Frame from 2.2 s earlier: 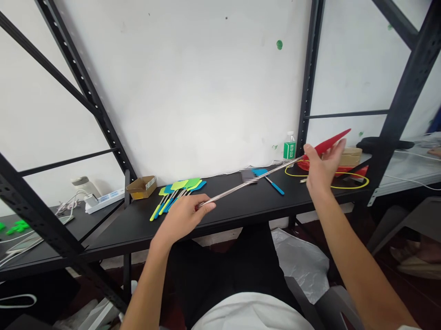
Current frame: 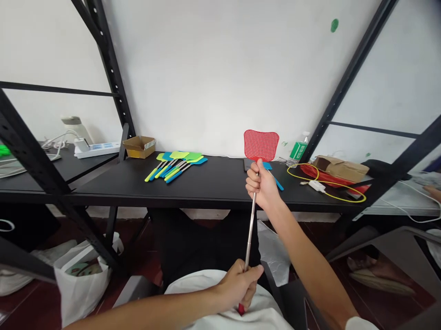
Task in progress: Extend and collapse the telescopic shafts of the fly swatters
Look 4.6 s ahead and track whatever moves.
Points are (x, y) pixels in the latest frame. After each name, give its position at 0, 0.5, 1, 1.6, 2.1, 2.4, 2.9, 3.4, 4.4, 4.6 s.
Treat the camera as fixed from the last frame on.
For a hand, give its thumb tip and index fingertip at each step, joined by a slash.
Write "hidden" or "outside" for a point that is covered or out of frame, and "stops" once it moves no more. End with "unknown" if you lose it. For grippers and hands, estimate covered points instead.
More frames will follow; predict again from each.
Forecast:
red telescopic fly swatter: (254, 205) (253, 206) (247, 222) (254, 227) (254, 230) (253, 230) (260, 234) (260, 235) (257, 237) (256, 237)
left hand: (265, 265)/(247, 289) (263, 264)/(247, 287) (261, 262)/(247, 284) (266, 270)/(247, 293) (265, 270)/(248, 294) (264, 270)/(247, 293) (273, 286)/(251, 300) (277, 294)/(254, 306) (271, 290)/(253, 306) (273, 291)/(253, 307)
right hand: (257, 155)/(256, 172) (259, 155)/(259, 173) (249, 180)/(247, 197) (266, 186)/(258, 206) (262, 190)/(256, 209) (261, 190)/(255, 209) (271, 194)/(263, 213) (268, 197)/(262, 215) (262, 199)/(256, 216) (261, 200)/(256, 216)

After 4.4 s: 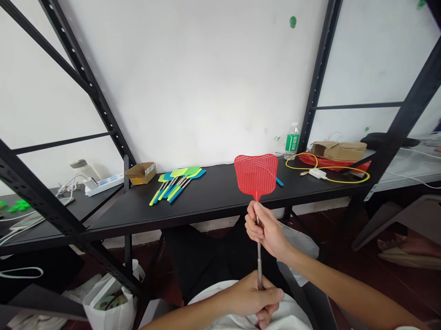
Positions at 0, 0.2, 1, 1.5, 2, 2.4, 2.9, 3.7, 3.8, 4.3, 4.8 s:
red telescopic fly swatter: (259, 240) (259, 240) (263, 228) (266, 229) (286, 221) (280, 208) (253, 208) (250, 213) (251, 212) (259, 216) (259, 216)
left hand: (284, 293)/(270, 311) (285, 293)/(271, 313) (281, 287)/(271, 313) (287, 298)/(275, 324) (289, 305)/(276, 318) (280, 279)/(264, 298) (276, 275)/(260, 290) (277, 276)/(260, 290) (277, 275)/(260, 289) (277, 277)/(260, 291) (277, 280)/(261, 293)
right hand: (254, 202)/(253, 220) (254, 204)/(253, 220) (260, 184)/(257, 205) (258, 197)/(266, 222) (284, 187)/(284, 212) (280, 169)/(280, 195) (245, 178)/(251, 204) (242, 181)/(249, 205) (243, 181)/(249, 205) (252, 187)/(257, 211) (252, 189)/(257, 213)

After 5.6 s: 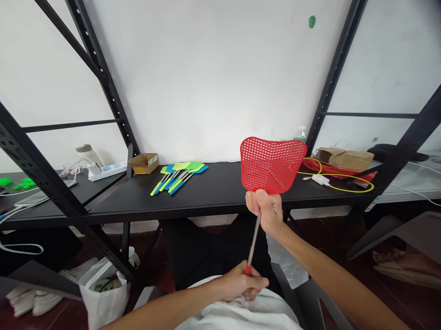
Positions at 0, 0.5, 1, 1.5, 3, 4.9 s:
red telescopic fly swatter: (260, 216) (254, 215) (253, 219) (249, 225) (250, 240) (254, 174)
right hand: (258, 192)/(258, 216) (252, 185)/(254, 209) (251, 189)/(253, 212) (246, 196)/(249, 218) (247, 219)/(249, 240) (232, 185)/(227, 182)

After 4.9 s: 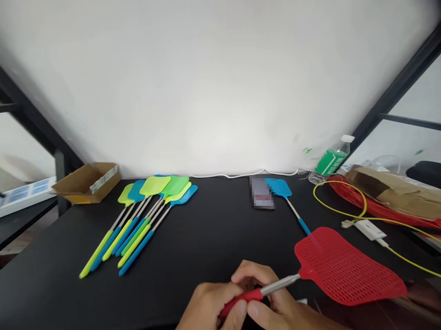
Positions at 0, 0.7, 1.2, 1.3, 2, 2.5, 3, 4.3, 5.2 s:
red telescopic fly swatter: (296, 278) (276, 216) (275, 214) (276, 215) (267, 208) (266, 205) (264, 202) (251, 202) (246, 203)
right hand: (247, 305)/(234, 282) (231, 217)/(224, 204) (235, 212)/(229, 202) (234, 213)/(229, 203) (225, 203)/(218, 199) (226, 200)/(218, 200) (227, 199)/(219, 201) (225, 202)/(217, 205) (227, 202)/(219, 205)

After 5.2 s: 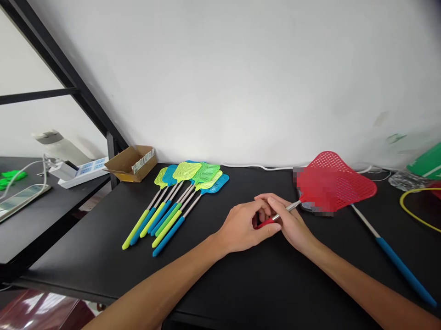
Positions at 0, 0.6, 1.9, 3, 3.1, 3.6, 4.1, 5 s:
red telescopic fly swatter: (298, 204) (296, 204) (272, 200) (274, 213) (276, 213) (275, 215) (292, 220) (357, 222)
left hand: (279, 225)/(272, 222) (272, 215)/(273, 227) (272, 209)/(274, 225) (270, 218)/(256, 229) (271, 218)/(256, 229) (271, 220)/(257, 229) stops
right hand: (268, 198)/(256, 200) (270, 197)/(257, 200) (266, 197)/(255, 200) (269, 203)/(277, 212) (270, 203)/(278, 212) (270, 206)/(278, 211) (288, 208)/(291, 215) (354, 217)/(356, 212)

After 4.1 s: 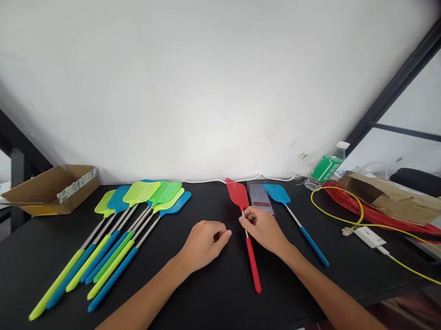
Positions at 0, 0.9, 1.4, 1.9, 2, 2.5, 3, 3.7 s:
red telescopic fly swatter: (246, 227) (289, 220) (300, 215) (294, 213) stops
black smartphone: (260, 198) (260, 198) (260, 198) (260, 198) (259, 198) (229, 201) (223, 193) (244, 192)
right hand: (242, 218)/(246, 223) (287, 216)/(289, 212) (295, 210)/(295, 207) (273, 203)/(277, 194) (259, 204)/(272, 188) (226, 218)/(238, 189) (219, 206)/(233, 183) (249, 205)/(260, 183)

